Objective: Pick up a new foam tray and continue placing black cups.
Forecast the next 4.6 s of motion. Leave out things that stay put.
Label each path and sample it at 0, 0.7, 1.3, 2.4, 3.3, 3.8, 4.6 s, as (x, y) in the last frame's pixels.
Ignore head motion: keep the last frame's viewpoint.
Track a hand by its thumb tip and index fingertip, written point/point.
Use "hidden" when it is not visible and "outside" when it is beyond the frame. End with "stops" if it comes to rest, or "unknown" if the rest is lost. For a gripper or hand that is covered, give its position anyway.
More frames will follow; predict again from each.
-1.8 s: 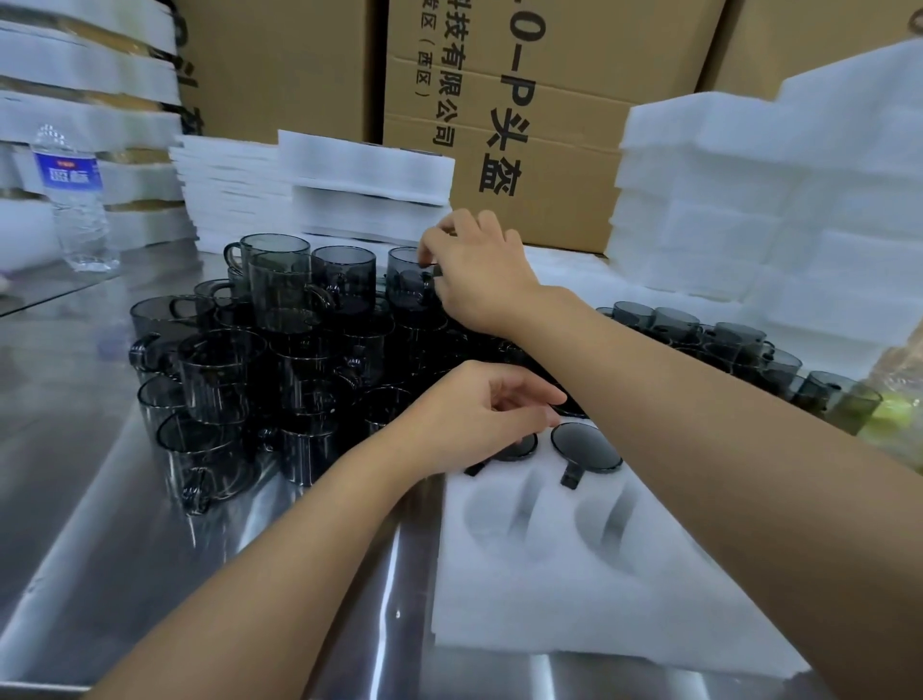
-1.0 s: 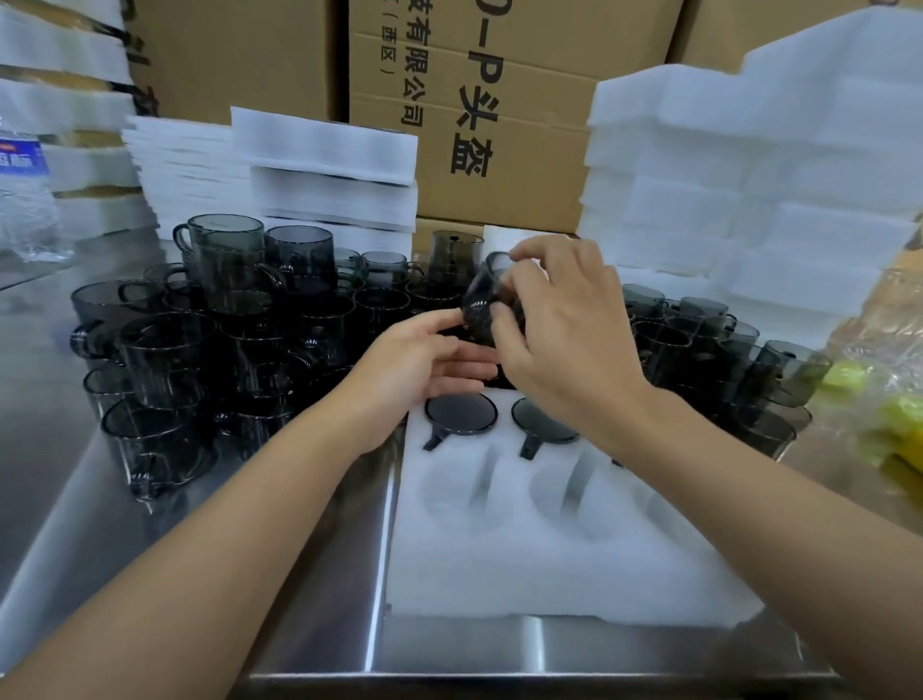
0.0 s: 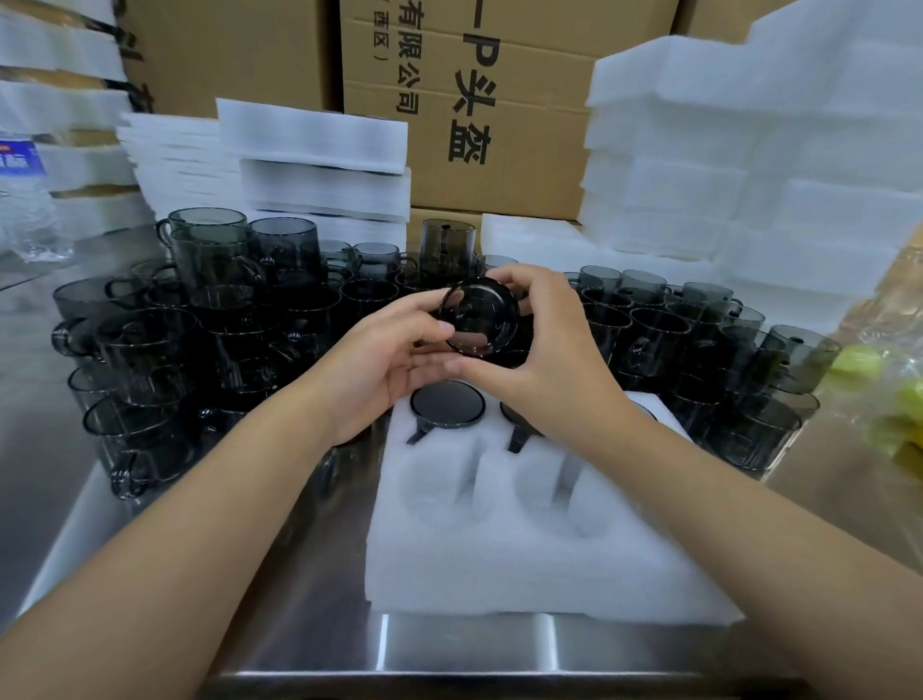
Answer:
smoky black glass cup: (479, 318) (472, 311) (470, 325) (457, 462) (452, 475) (452, 476) (453, 485)
left hand: (449, 331)/(476, 296) (448, 281)/(469, 306) (439, 288)/(466, 310) (458, 325)/(475, 332) (457, 323)/(476, 332) (455, 324)/(475, 330) (463, 329)/(481, 336)
right hand: (447, 358)/(480, 276) (479, 349)/(488, 251) (459, 370)/(482, 256) (433, 538)/(394, 430) (455, 521)/(379, 438) (463, 523)/(382, 440) (469, 539)/(383, 451)

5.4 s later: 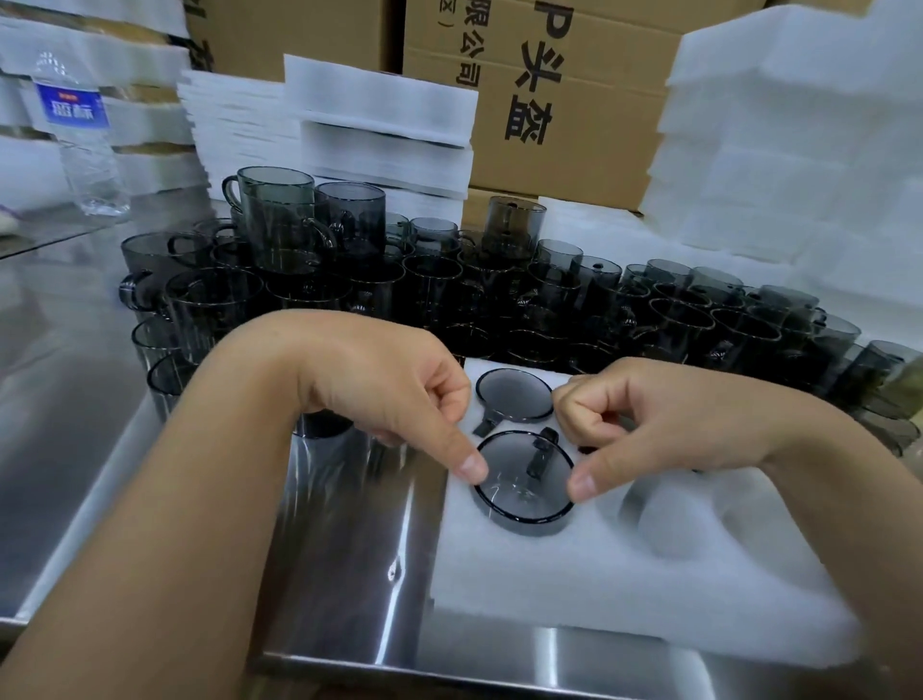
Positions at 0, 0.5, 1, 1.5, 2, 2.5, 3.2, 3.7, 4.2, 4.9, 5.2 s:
smoky green-black glass cup: (284, 227) (284, 227) (284, 227) (284, 227) (284, 227) (280, 221) (591, 264) (588, 315) (622, 308) (664, 493) (649, 501)
left hand: (486, 499)/(424, 431) (509, 457)/(437, 440) (555, 396)/(488, 378) (566, 369)/(550, 378) (560, 373)/(544, 390) (548, 375)/(518, 383) (580, 371)/(572, 290) (577, 401)/(581, 276) (596, 408)/(568, 266) (568, 382)/(592, 334) (558, 378)/(594, 359)
right hand: (556, 502)/(625, 436) (568, 518)/(497, 448) (568, 512)/(493, 447) (567, 511)/(499, 454) (328, 188)/(313, 148) (247, 217)/(267, 222) (567, 297)/(598, 275) (543, 350)/(603, 250) (603, 315)/(625, 250) (755, 490)/(620, 496) (717, 548)/(573, 445)

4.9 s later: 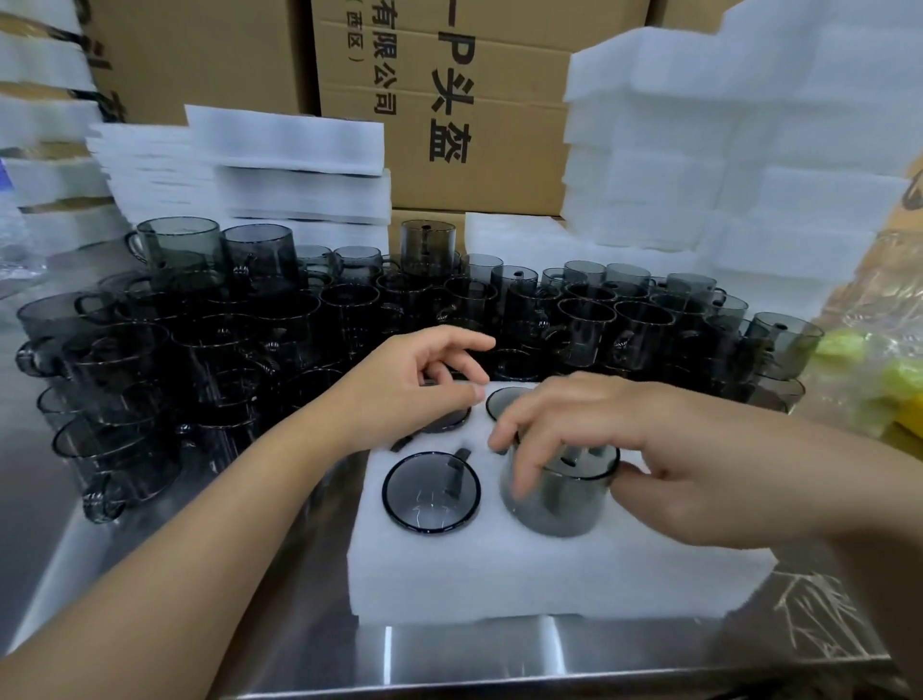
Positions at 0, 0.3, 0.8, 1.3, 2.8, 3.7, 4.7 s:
smoky black glass cup: (260, 258) (260, 258) (260, 258) (260, 258) (493, 328) (491, 341) (519, 362)
left hand: (483, 389)/(498, 341) (474, 386)/(501, 365) (472, 390)/(502, 371) (477, 389)/(500, 380) (484, 395)/(494, 316) (495, 388)/(488, 288) (500, 423)/(507, 316)
right hand: (633, 465)/(507, 489) (610, 523)/(468, 449) (545, 549)/(499, 469) (445, 376)/(424, 352) (481, 365)/(517, 355) (495, 388)/(481, 269) (471, 368)/(517, 331)

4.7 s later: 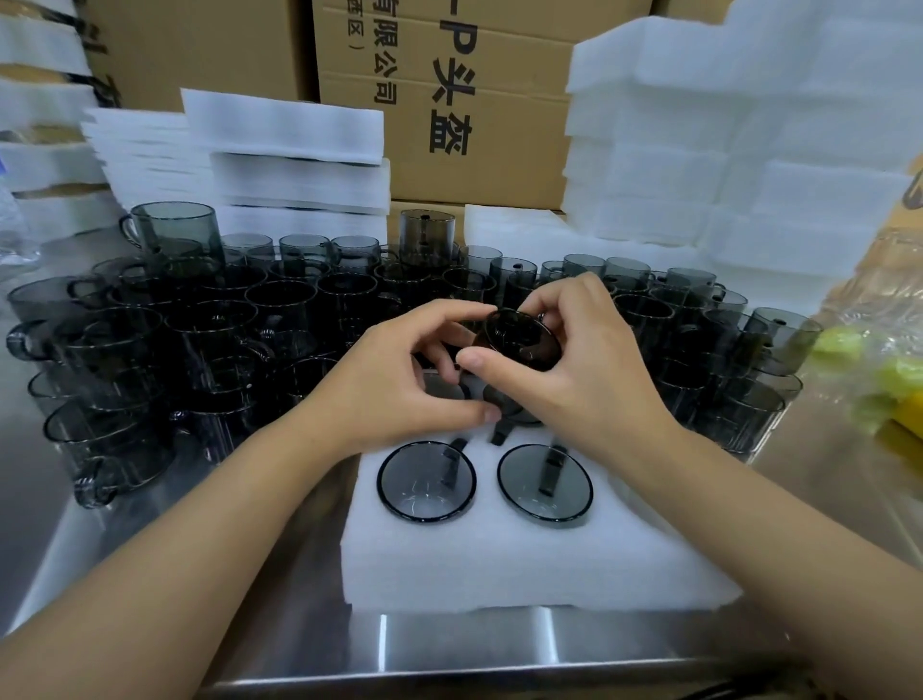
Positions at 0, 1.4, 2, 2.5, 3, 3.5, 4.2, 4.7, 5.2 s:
smoky black glass cup: (516, 351) (667, 470) (665, 476) (657, 491) (653, 496) (667, 497) stops
white foam tray with cups: (528, 497) (528, 497) (528, 497) (528, 497) (528, 497) (528, 497) (528, 497) (528, 497) (550, 496)
left hand: (497, 413)/(505, 306) (492, 397)/(500, 374) (496, 398)/(498, 379) (490, 393)/(494, 380) (489, 395)/(493, 382) (492, 416)/(498, 374) (500, 449)/(514, 382) (546, 475)/(523, 365) (429, 377)/(431, 323)
right hand: (468, 356)/(515, 320) (613, 508)/(629, 450) (626, 545)/(624, 447) (566, 393)/(557, 347) (567, 407)/(549, 373) (553, 459)/(510, 385) (537, 492)/(507, 386) (543, 466)/(513, 371) (675, 399)/(653, 371)

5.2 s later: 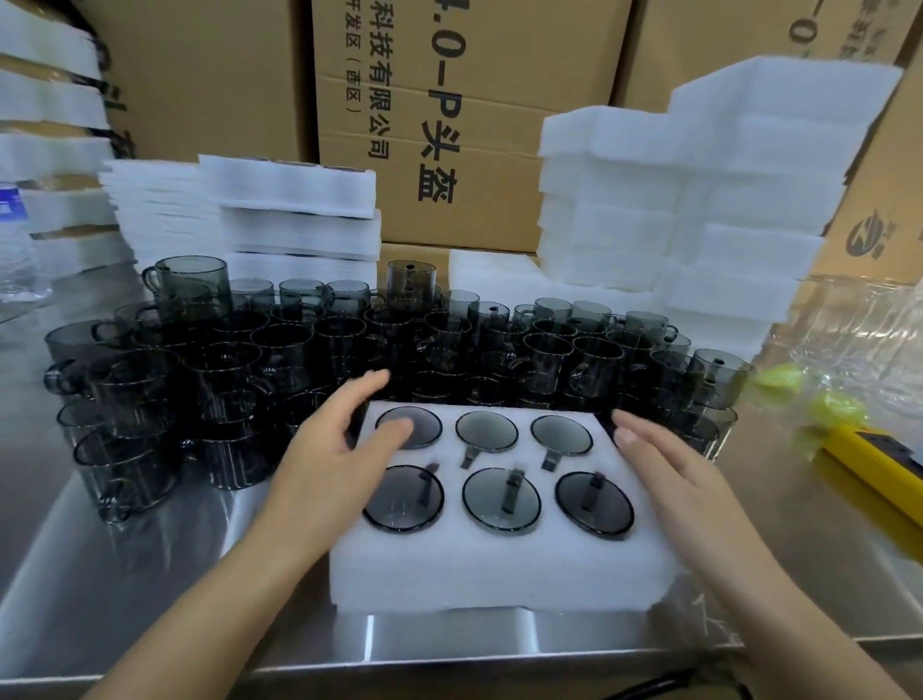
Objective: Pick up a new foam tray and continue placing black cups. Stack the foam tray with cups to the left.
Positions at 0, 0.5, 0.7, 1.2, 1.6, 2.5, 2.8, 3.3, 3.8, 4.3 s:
smoky black glass cup: (404, 498) (402, 345) (338, 83) (231, 60) hidden hidden hidden hidden hidden hidden
smoky green-black glass cup: (502, 499) (554, 372) (457, 119) (293, 69) hidden hidden hidden hidden hidden hidden
smoky black glass cup: (594, 504) (679, 389) (562, 152) (350, 75) hidden hidden hidden hidden hidden hidden
white foam tray with cups: (499, 508) (528, 360) (412, 112) (288, 92) (285, 135) stops
empty white foam tray: (506, 274) (506, 274) (506, 274) (506, 274) (506, 274) (506, 274) (495, 274) (494, 134) (494, 342) (508, 505)
left hand: (407, 411)/(409, 366) (421, 417)/(440, 285) (368, 77)/(404, 91) (225, 55)/(226, 61) (230, 89)/(247, 127) (204, 65)/(184, 45) (373, 164)/(382, 173) (392, 86)/(395, 74) (358, 194)/(358, 187) (454, 441)/(427, 385)
right hand: (612, 430)/(597, 406) (689, 345)/(654, 368) (567, 105)/(538, 112) (371, 58)/(398, 60) (356, 106)/(377, 129) (496, 267)/(490, 268) (495, 294)/(495, 297) (563, 173)/(542, 159) (656, 337)/(620, 335) (634, 530)/(607, 514)

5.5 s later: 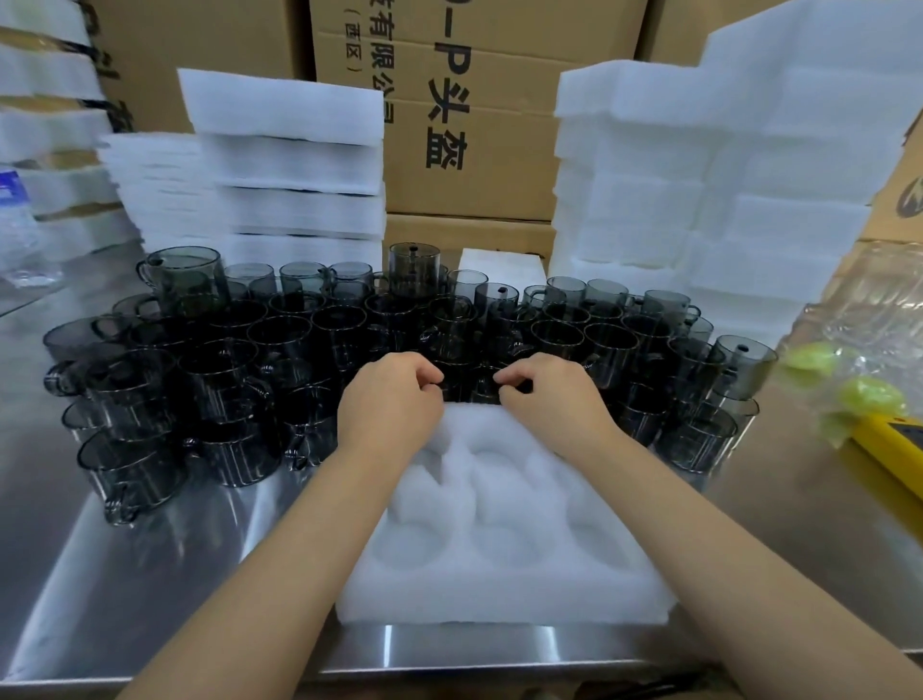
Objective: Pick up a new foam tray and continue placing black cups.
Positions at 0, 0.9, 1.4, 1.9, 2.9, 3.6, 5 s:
smoky black glass cup: (470, 381) (471, 370) (459, 362) (458, 382) (427, 386) (420, 413) (419, 433)
left hand: (420, 381)/(442, 371) (441, 350)/(453, 351) (437, 375)/(434, 313) (435, 374)/(445, 324) (427, 408)/(448, 362) (395, 442)/(456, 381) (427, 433)/(457, 393)
right hand: (508, 382)/(490, 375) (489, 367)/(480, 367) (456, 399)/(468, 366) (447, 423)/(445, 328) (453, 408)/(441, 386) (466, 390)/(452, 380) (427, 446)/(433, 419)

